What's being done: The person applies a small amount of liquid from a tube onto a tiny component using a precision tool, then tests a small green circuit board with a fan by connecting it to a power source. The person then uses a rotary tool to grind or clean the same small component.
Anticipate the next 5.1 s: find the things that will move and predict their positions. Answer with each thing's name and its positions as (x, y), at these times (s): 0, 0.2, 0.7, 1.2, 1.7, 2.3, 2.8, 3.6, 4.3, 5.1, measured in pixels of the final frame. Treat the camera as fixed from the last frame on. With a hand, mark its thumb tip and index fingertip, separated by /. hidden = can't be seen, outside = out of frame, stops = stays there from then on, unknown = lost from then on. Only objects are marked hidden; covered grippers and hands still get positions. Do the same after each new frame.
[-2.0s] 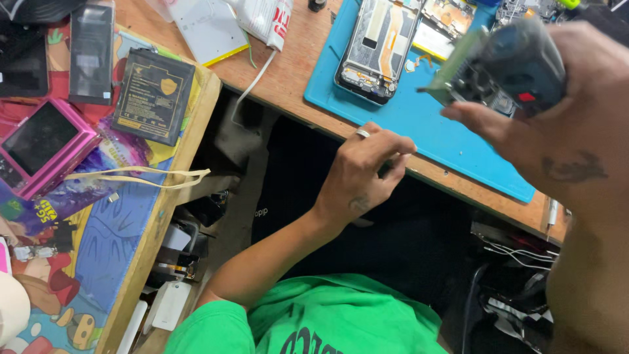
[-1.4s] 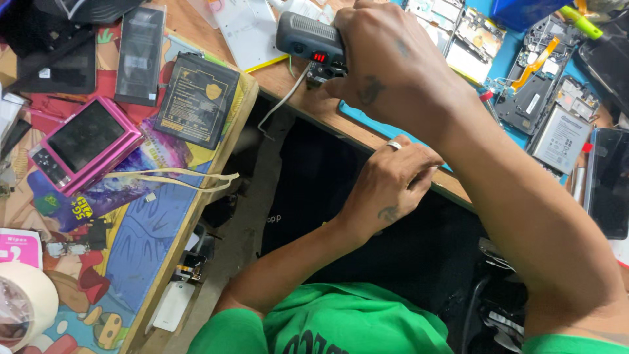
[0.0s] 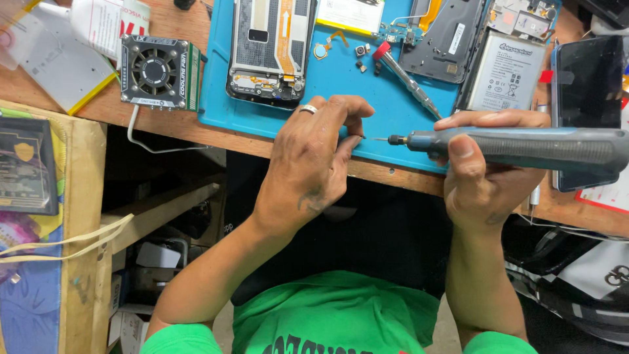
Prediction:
grey and blue rotary tool: (516, 147) (514, 141) (506, 133) (504, 131) (504, 130) (503, 130) (502, 130) (504, 131) (458, 227) (431, 223)
left hand: (353, 140)/(367, 109) (352, 142)/(368, 112) (351, 140)/(367, 111) (350, 141)/(366, 115) (351, 141)/(365, 117) (350, 142)/(366, 116) (351, 141)/(365, 117) (351, 141)/(364, 116) (365, 136)/(341, 126) (366, 136)/(343, 142)
right hand: (464, 142)/(493, 128) (462, 135)/(489, 123) (456, 127)/(475, 118) (455, 126)/(473, 118) (454, 124)/(471, 120) (456, 124)/(472, 118) (456, 124)/(469, 119) (461, 127)/(477, 119) (413, 208)/(458, 185) (389, 202)/(431, 193)

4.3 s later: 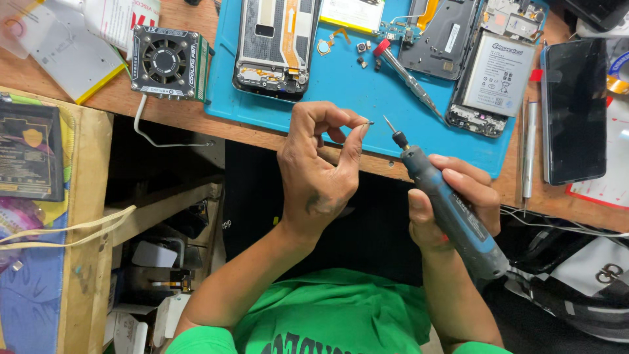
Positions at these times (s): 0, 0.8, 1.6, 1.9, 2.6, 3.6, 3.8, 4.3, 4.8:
grey and blue rotary tool: (454, 214) (429, 211) stops
left hand: (364, 127)/(342, 117) (366, 128)/(344, 133) stops
right hand: (411, 196)/(454, 174) (388, 192)/(428, 182) stops

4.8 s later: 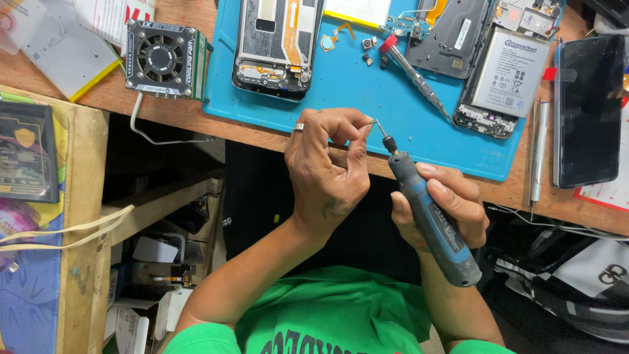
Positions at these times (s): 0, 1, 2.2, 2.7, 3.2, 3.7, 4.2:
grey and blue rotary tool: (435, 217) (533, 182) (519, 185) (506, 161) (508, 133) (501, 123) (500, 127)
tiny black component: (374, 122) (375, 141) hidden (364, 131) stops
left hand: (370, 128)/(349, 137) (365, 141)/(362, 119) (345, 160)/(364, 130) (340, 158)/(359, 130) (342, 159)/(360, 132) (340, 156)/(363, 131) (336, 161)/(359, 127)
right hand: (394, 196)/(434, 188) (503, 177)/(517, 147) (480, 176)/(504, 148) (469, 158)/(483, 138) (466, 135)/(478, 121) (460, 125)/(470, 113) (457, 130)/(470, 119)

